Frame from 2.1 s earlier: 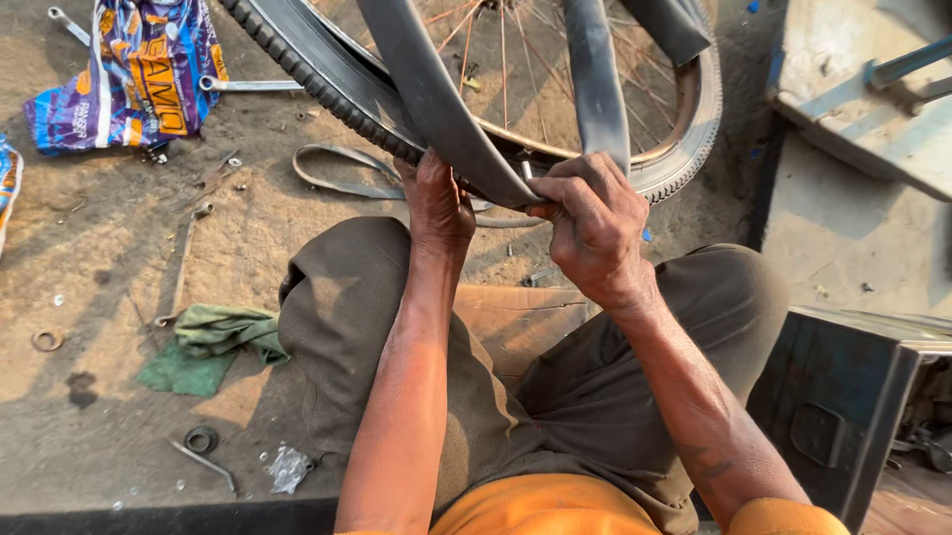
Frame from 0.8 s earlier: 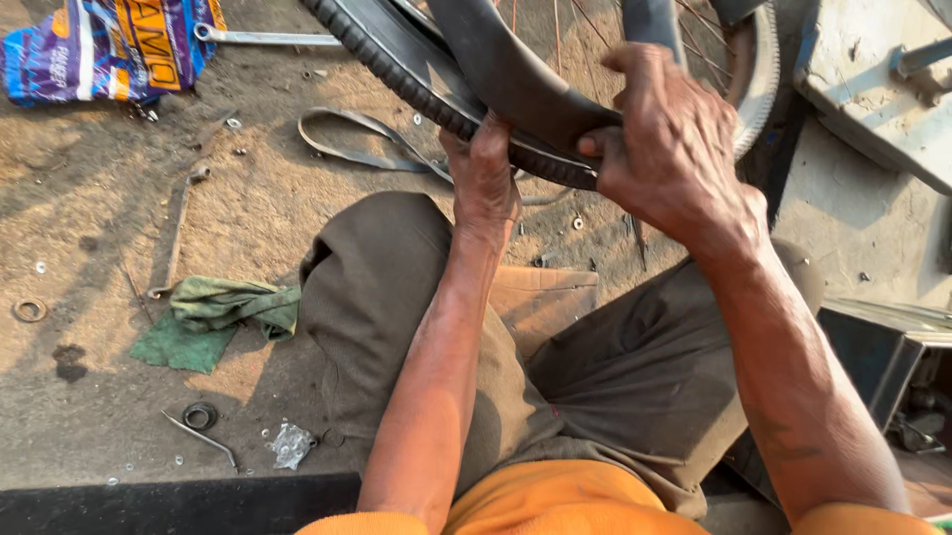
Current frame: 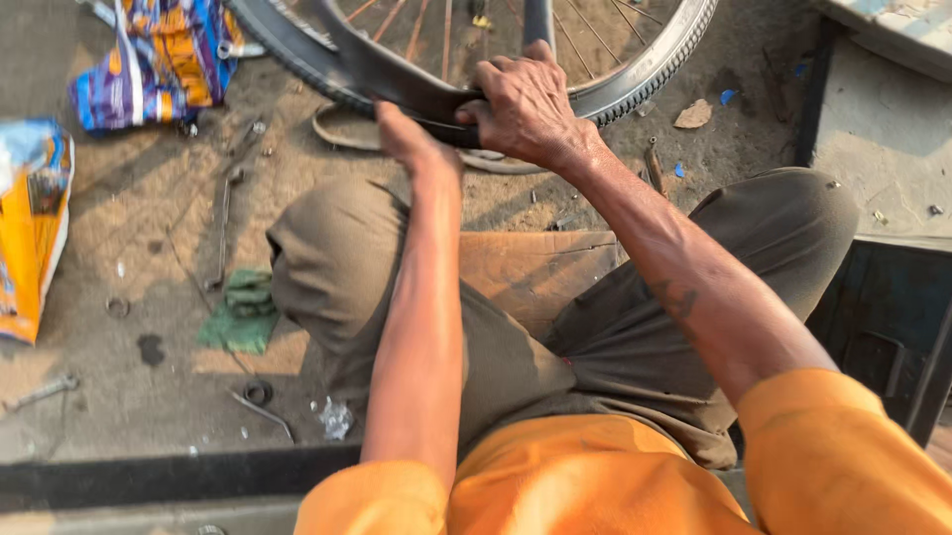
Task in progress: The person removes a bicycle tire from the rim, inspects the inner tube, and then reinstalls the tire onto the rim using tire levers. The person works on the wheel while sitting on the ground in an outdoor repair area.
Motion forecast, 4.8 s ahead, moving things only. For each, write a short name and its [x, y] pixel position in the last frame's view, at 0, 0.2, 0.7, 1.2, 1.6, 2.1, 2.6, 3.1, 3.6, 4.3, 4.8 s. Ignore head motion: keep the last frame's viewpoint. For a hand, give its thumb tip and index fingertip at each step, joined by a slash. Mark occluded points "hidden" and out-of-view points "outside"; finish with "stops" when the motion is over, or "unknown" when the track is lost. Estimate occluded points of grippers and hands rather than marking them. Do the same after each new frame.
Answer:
spoked bicycle wheel with tire: [469, 45] [477, 50] [474, 54] [472, 53] [454, 77] [478, 64] [489, 55] [487, 39] [492, 57] stops
black rubber inner tube: [431, 101] [429, 127] [426, 132] [435, 151] [466, 175] [486, 176] [502, 170] stops
small metal valve nut: [652, 141] [652, 141] [652, 141] [652, 141] [652, 141] [590, 138] [521, 135] [446, 131] stops
left hand: [372, 90]/[402, 71] [356, 127]/[395, 106] [360, 147]/[384, 126] [365, 155]/[383, 176] [405, 157]/[359, 174] [358, 171]/[398, 180] [366, 152]/[417, 156] [369, 149]/[385, 168] [364, 167]/[412, 169] [366, 168]/[418, 166] [370, 169]/[424, 162]
right hand: [465, 113]/[492, 95] [463, 139]/[485, 121] [459, 149]/[472, 125] [471, 171]/[463, 142] [704, 75]/[694, 64] [644, 144]/[645, 136] [590, 52]/[581, 37] [451, 129]/[443, 124] [450, 143]/[441, 135] [456, 142]/[444, 136] [449, 138]/[442, 132]

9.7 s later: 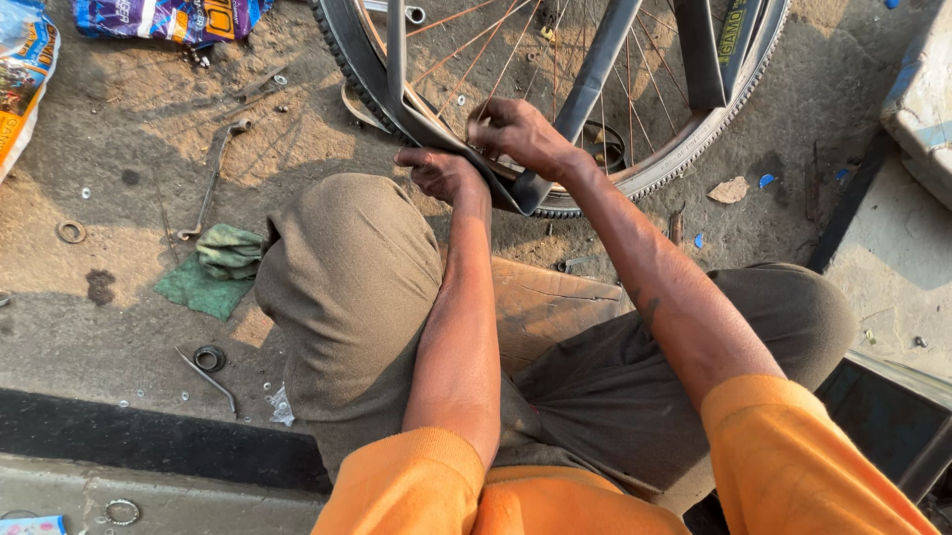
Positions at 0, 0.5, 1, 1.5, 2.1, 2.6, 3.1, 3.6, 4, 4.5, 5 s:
spoked bicycle wheel with tire: [550, 77] [548, 77] [548, 77] [543, 46] outside outside outside [555, 9] stops
black rubber inner tube: [527, 193] [526, 193] [525, 195] [573, 113] [593, 39] [591, 37] [592, 15] [586, 42] stops
left hand: [389, 153]/[445, 152] [393, 152]/[439, 153] [390, 153]/[435, 156] [394, 144]/[407, 154] [385, 138]/[416, 154] [386, 139]/[422, 154] [382, 128]/[427, 141] outside outside outside outside
right hand: [473, 131]/[472, 124] [489, 94]/[476, 113] [483, 102]/[468, 121] [475, 127]/[465, 125] [470, 141]/[456, 120] [465, 140]/[456, 129] [459, 99]/[471, 84] [610, 121]/[610, 110] [665, 80]/[665, 74] [666, 85]/[674, 74] [698, 77]/[694, 91]

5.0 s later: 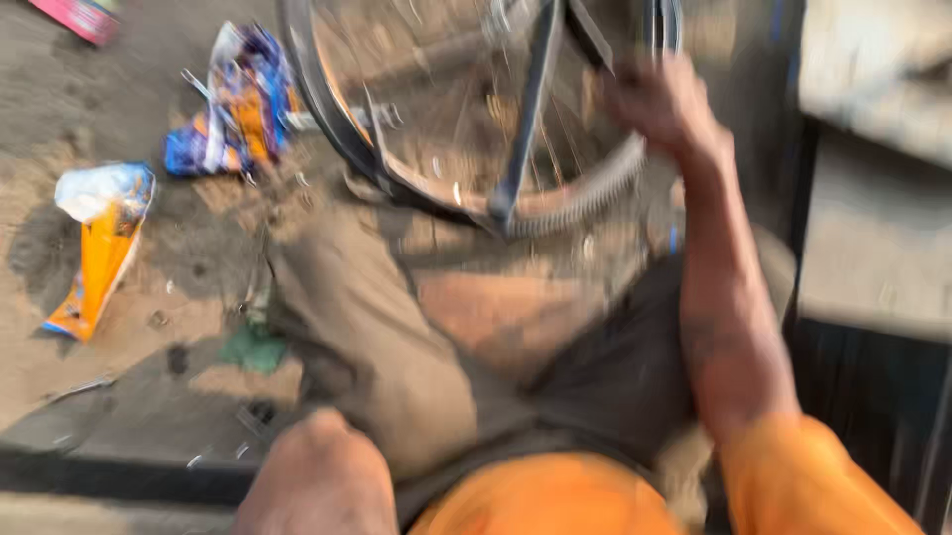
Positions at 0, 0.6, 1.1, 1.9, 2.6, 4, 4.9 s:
black rubber inner tube: [528, 111] [528, 111] [528, 111] [528, 111] [528, 111] [530, 92] [543, 72]
metal tire lever: hidden hidden [233, 422] [195, 351] [663, 162] [527, 195] [511, 175]
left hand: outside [605, 502]/[614, 483] [276, 413]/[270, 409] [224, 348]/[221, 357] [545, 212]/[524, 202] [505, 168]/[505, 162] [365, 137]/[380, 153]
right hand: [603, 89]/[609, 102] [582, 118]/[591, 103] [577, 143]/[577, 137] [547, 149]/[545, 144] [672, 150]/[647, 139] [556, 234]/[534, 188] [508, 158]/[525, 172]

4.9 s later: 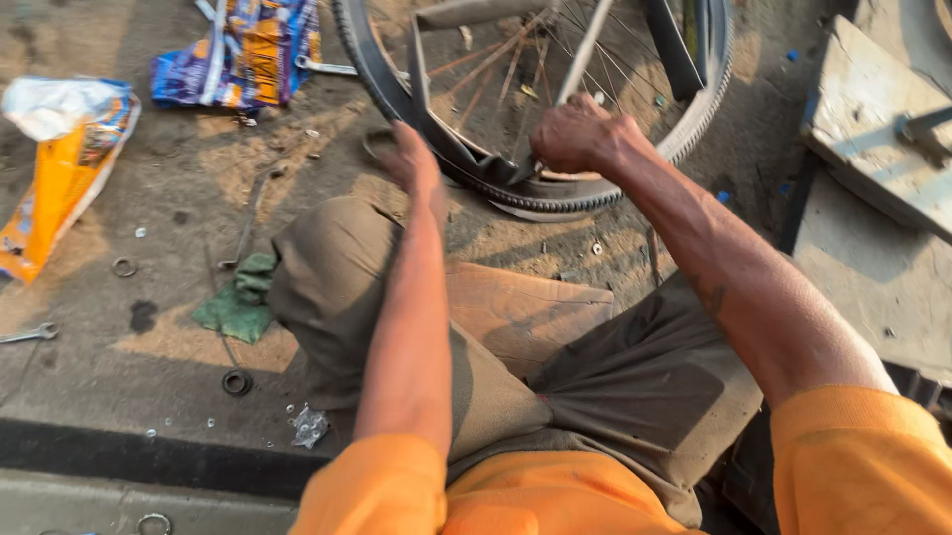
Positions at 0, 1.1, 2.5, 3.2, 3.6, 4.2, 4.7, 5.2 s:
spoked bicycle wheel with tire: [535, 82] [530, 69] [528, 41] [514, 18] [511, 52] [524, 64] [521, 67] [519, 82]
black rubber inner tube: [580, 62] [580, 62] [580, 62] [580, 62] [580, 62] [580, 62] [573, 78] [568, 92]
metal tire lever: [535, 163] [553, 179] hidden hidden [539, 182] [537, 187] [562, 197] [466, 193]
left hand: [392, 96]/[400, 117] [412, 103]/[426, 137] [408, 103]/[420, 131] [412, 114]/[426, 137] [402, 125]/[411, 153] [413, 111]/[410, 136] [464, 106]/[433, 74] [520, 108]/[515, 103]
right hand: [537, 145]/[551, 163] [578, 156]/[556, 166] [551, 196]/[547, 198] [541, 170]/[536, 169] [541, 166]/[534, 181] [575, 193]/[555, 195] [573, 225]/[557, 200] [468, 209]/[465, 175]

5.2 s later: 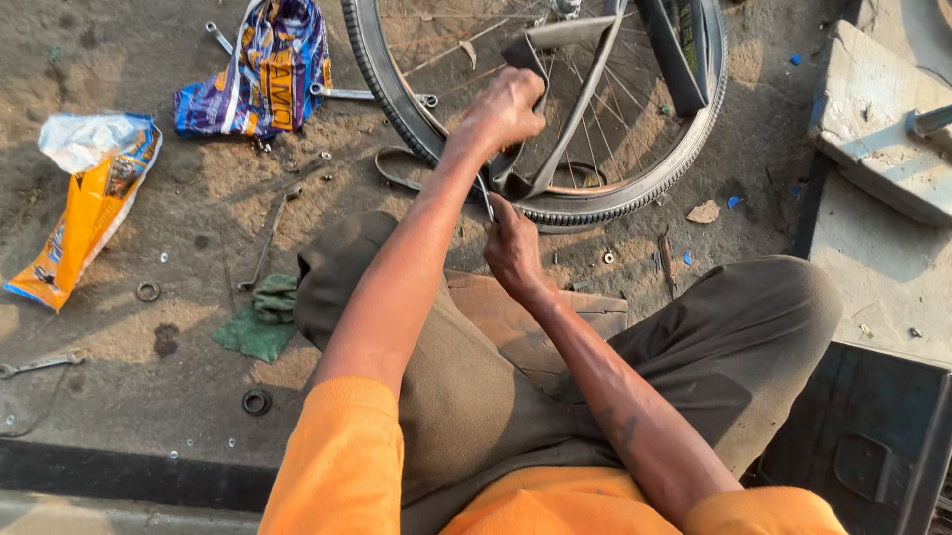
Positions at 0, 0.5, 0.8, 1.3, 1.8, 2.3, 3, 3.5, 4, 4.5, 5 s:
spoked bicycle wheel with tire: [535, 89] [538, 75] [538, 84] [537, 76] [535, 83] [539, 59] [530, 65] [514, 46] [527, 48] [532, 46] [522, 76]
black rubber inner tube: [583, 97] [590, 65] stops
metal tire lever: [486, 199] [477, 171] [480, 164] [483, 154] [483, 158] [474, 160] [472, 157] [469, 132] [470, 131] [486, 127] [561, 217]
left hand: [537, 114]/[531, 110] [393, 49]/[390, 83] [434, 76]/[403, 102] [432, 84]/[413, 105] [392, 72]/[399, 111] [351, 99]/[411, 98] [368, 102]/[427, 100] [369, 105]/[415, 104] [369, 91]/[413, 86] [377, 107]/[394, 115] [371, 113]/[397, 117]
right hand: [489, 216]/[485, 182] [483, 179]/[473, 165] [489, 173]/[484, 168] [498, 152]/[492, 154] [486, 149]/[479, 163] [495, 145]/[497, 158] [502, 159]/[492, 167] [460, 118]/[449, 112] [472, 122]/[455, 117] [516, 109]/[495, 110] [583, 239]/[571, 213]

